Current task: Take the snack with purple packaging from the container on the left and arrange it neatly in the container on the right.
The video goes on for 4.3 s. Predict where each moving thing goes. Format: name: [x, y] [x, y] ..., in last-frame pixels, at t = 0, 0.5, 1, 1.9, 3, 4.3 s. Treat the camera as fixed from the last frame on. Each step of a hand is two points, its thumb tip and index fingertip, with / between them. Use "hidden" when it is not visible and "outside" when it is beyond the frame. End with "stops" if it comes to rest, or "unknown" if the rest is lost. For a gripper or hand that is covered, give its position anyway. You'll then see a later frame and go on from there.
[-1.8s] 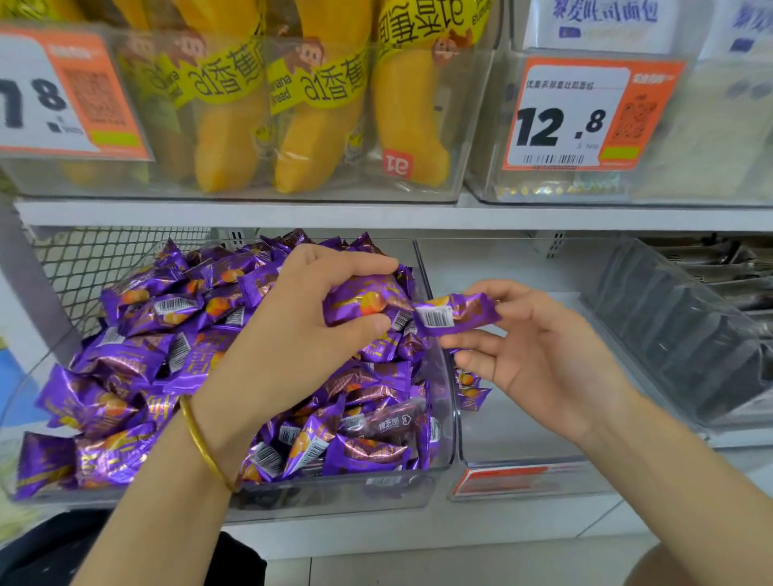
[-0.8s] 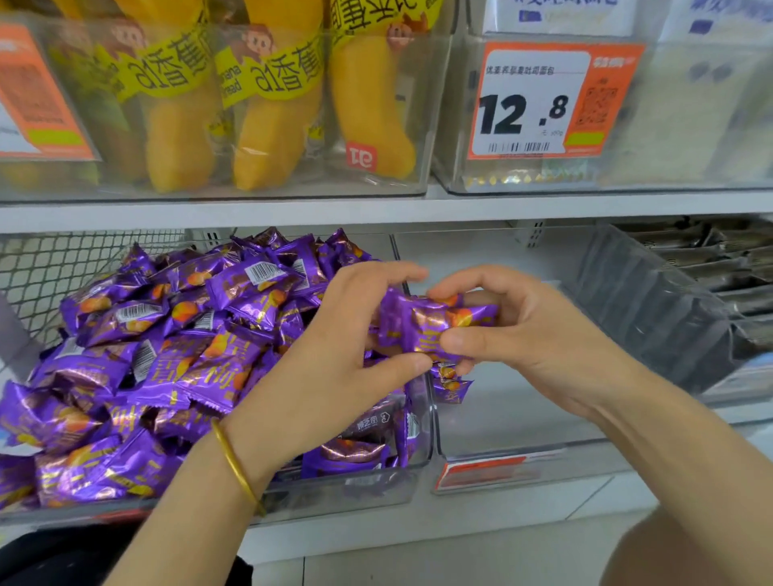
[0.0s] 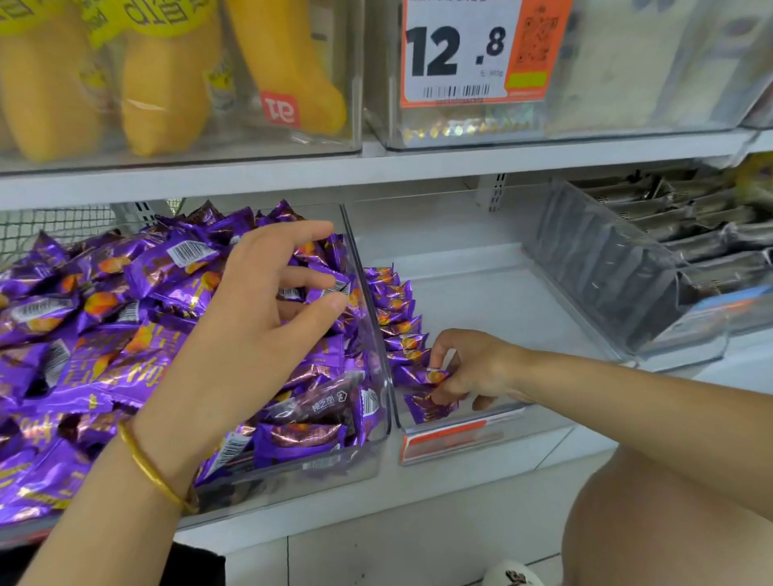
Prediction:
purple snack packet: [429, 405] [421, 405] [421, 403] [415, 393] stops
left hand: [343, 295]/[346, 225] [342, 290]/[344, 220] [338, 287]/[337, 217] [337, 287]/[335, 215] [327, 279]/[322, 206] [311, 274]/[311, 205]
right hand: [430, 402]/[433, 372] [417, 400]/[430, 388] [438, 409]/[438, 387] [417, 383]/[427, 381] [429, 392]/[431, 372] [436, 382]/[443, 363]

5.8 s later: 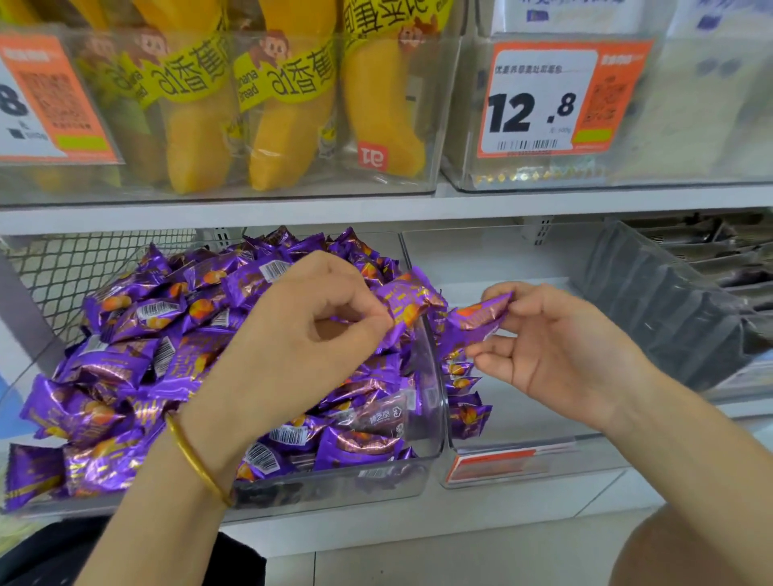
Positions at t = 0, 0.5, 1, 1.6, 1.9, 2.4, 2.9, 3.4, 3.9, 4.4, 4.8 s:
purple snack packet: [407, 302] [436, 322] [522, 322] [486, 300] [521, 355] [515, 414] [498, 426] [493, 425] [490, 423] stops
purple snack packet: [475, 320] [488, 326] [544, 346] [505, 327] [521, 391] [507, 441] [491, 447] stops
left hand: [390, 327]/[394, 335] [442, 343]/[452, 305] [551, 351]/[537, 298] [501, 331]/[474, 283] [516, 388]/[500, 342] [491, 419]/[489, 391] [467, 405]/[478, 393] [458, 413]/[470, 401] [455, 418]/[467, 391] [449, 421]/[463, 376] [444, 426]/[459, 384]
right hand: [500, 312]/[484, 303] [510, 342]/[485, 315] [546, 375]/[544, 331] [496, 407]/[491, 400] [471, 399]/[479, 398] [486, 390]/[492, 387] [489, 389]/[481, 390] [479, 402]/[493, 411] [491, 420]/[490, 407] [508, 434]/[499, 431] [502, 456]/[506, 447]

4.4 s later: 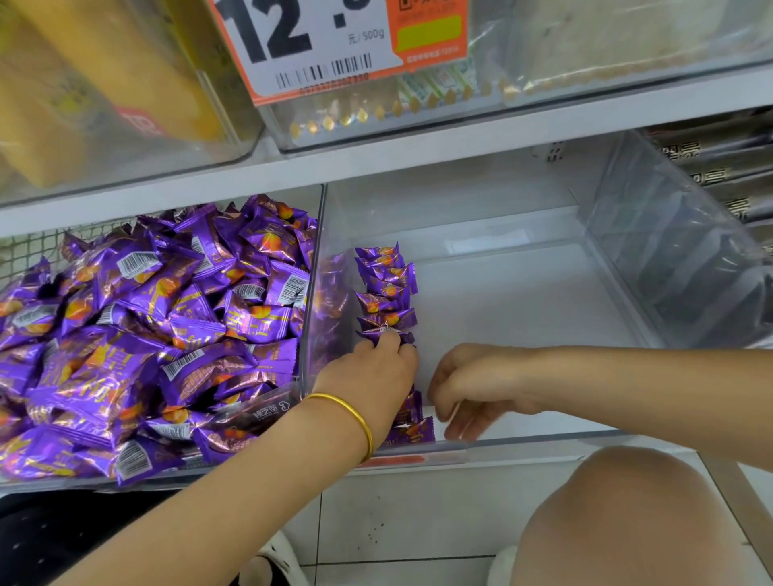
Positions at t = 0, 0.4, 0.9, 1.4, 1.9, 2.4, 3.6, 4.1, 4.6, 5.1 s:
purple snack packet: [409, 408] [407, 408] [367, 416] [351, 419] [365, 413] [351, 413] [359, 417] stops
purple snack packet: [412, 433] [404, 433] [374, 435] [352, 437] stops
purple snack packet: hidden hidden hidden hidden hidden hidden hidden [88, 378] [113, 343] [249, 293]
purple snack packet: hidden hidden hidden hidden hidden hidden hidden [200, 371] [186, 326] [305, 318]
left hand: [374, 398]/[398, 348] [367, 405]/[394, 356] [322, 356]/[333, 331] [324, 355]/[336, 328] [323, 356]/[337, 325] [323, 356]/[337, 325] [168, 328]/[202, 305] [75, 432]/[119, 373] [101, 348]/[109, 346] [260, 331]/[263, 328]
right hand: [439, 413]/[429, 409] [425, 438]/[425, 431] [399, 424]/[411, 423] [376, 414]/[403, 416] [376, 403]/[411, 409] [386, 398]/[394, 395] [387, 347]/[388, 326] [209, 376]/[195, 324] [153, 306]/[166, 310] [260, 352]/[277, 312]

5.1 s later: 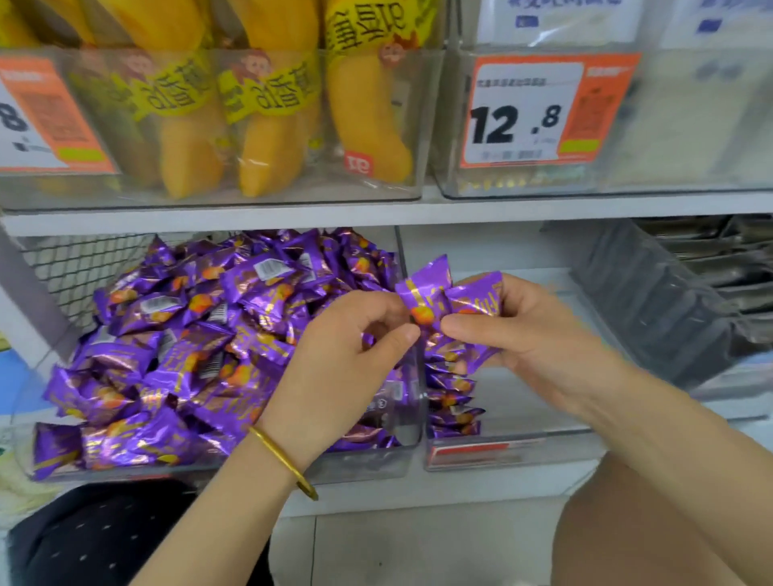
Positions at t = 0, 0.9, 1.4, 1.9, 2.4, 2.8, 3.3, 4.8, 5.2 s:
purple snack packet: [455, 429] [455, 429] [444, 415] [449, 418] [449, 424] [446, 441] [458, 425] [458, 432] [458, 432]
purple snack packet: [425, 294] [462, 410] [462, 404] [464, 402] [460, 402] [456, 400] [453, 412] stops
purple snack packet: [476, 314] [485, 412] [508, 403] [501, 407] [504, 403] [503, 404] [500, 403] [455, 295] [457, 291]
left hand: [413, 327]/[422, 324] [446, 351]/[463, 339] [589, 472]/[514, 412] [555, 434]/[494, 455] [553, 427]/[496, 456] [537, 494]/[481, 469] [547, 432]/[484, 466] [444, 334]/[431, 307] [444, 333]/[434, 307]
right hand: [441, 337]/[441, 311] [495, 427]/[509, 417] [489, 418]/[486, 411] [479, 417]/[475, 411] [473, 407]/[469, 402] [471, 400]/[455, 408] [469, 394]/[452, 407] [470, 312]/[471, 289] [457, 306]/[455, 311]

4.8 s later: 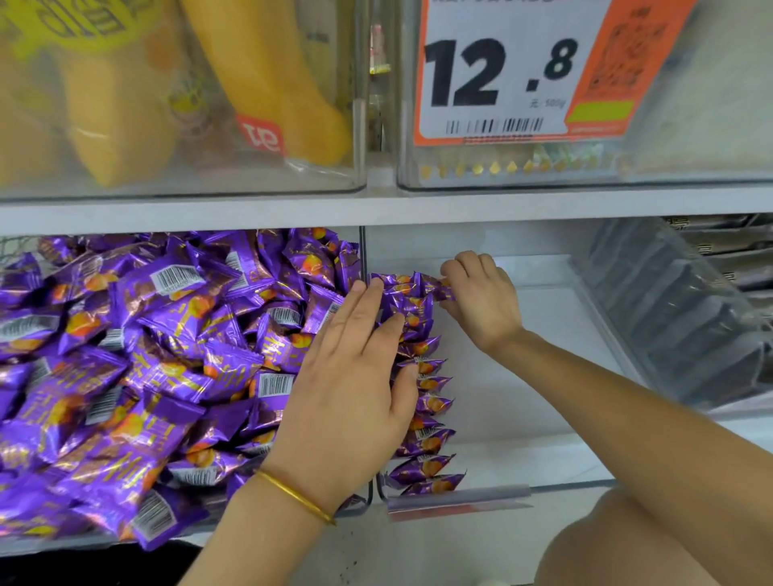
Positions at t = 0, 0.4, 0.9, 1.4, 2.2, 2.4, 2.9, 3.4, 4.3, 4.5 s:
purple snack packet: hidden hidden hidden [210, 400] hidden outside outside hidden hidden [438, 364]
purple snack packet: [274, 394] [274, 394] [274, 394] [274, 394] [274, 394] [274, 394] [286, 389] [279, 376] [468, 300] [488, 322]
left hand: [408, 361]/[398, 319] [409, 360]/[401, 318] [419, 355]/[407, 305] [269, 390]/[270, 341] [264, 348]/[306, 305] [222, 316]/[231, 294] [202, 314]/[190, 288] [248, 348]/[242, 310] [410, 361]/[370, 272] [388, 375]/[372, 285]
right hand: [453, 310]/[455, 284] [437, 304]/[435, 309] [438, 301]/[434, 310] [312, 309]/[310, 272] [305, 363]/[285, 350] [338, 357]/[273, 320] [287, 409]/[263, 354] [273, 376]/[281, 353] [461, 333]/[454, 283] [485, 345]/[473, 312]

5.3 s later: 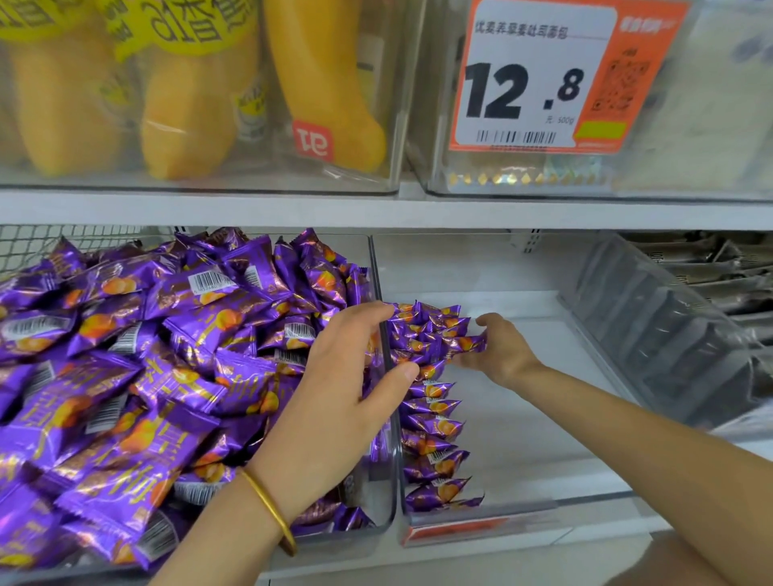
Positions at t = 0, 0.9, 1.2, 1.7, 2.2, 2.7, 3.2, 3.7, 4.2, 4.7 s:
purple snack packet: hidden hidden hidden [258, 369] [263, 352] [237, 352] [253, 346] [246, 338] [262, 351] [297, 364]
purple snack packet: hidden hidden [351, 351] [338, 345] [315, 334] [286, 356] hidden hidden hidden hidden
purple snack packet: [288, 512] [288, 512] [288, 512] [288, 512] [288, 512] [288, 512] [283, 512] [301, 381] [312, 324] [367, 355]
left hand: [415, 370]/[404, 304] [417, 356]/[401, 300] [240, 326]/[252, 313] [250, 395]/[244, 365] [245, 323]/[227, 306] [225, 312]/[255, 312] [229, 337]/[215, 318] [234, 330]/[214, 325] [240, 313]/[295, 311] [348, 383]/[335, 327]
right hand: [448, 357]/[476, 321] [468, 367]/[488, 326] [390, 322]/[365, 296] [342, 375]/[316, 299] [307, 386]/[316, 322] [278, 373]/[283, 337] [281, 495]/[321, 487] [331, 415]/[345, 400] [344, 366]/[341, 347] [347, 434]/[344, 320]

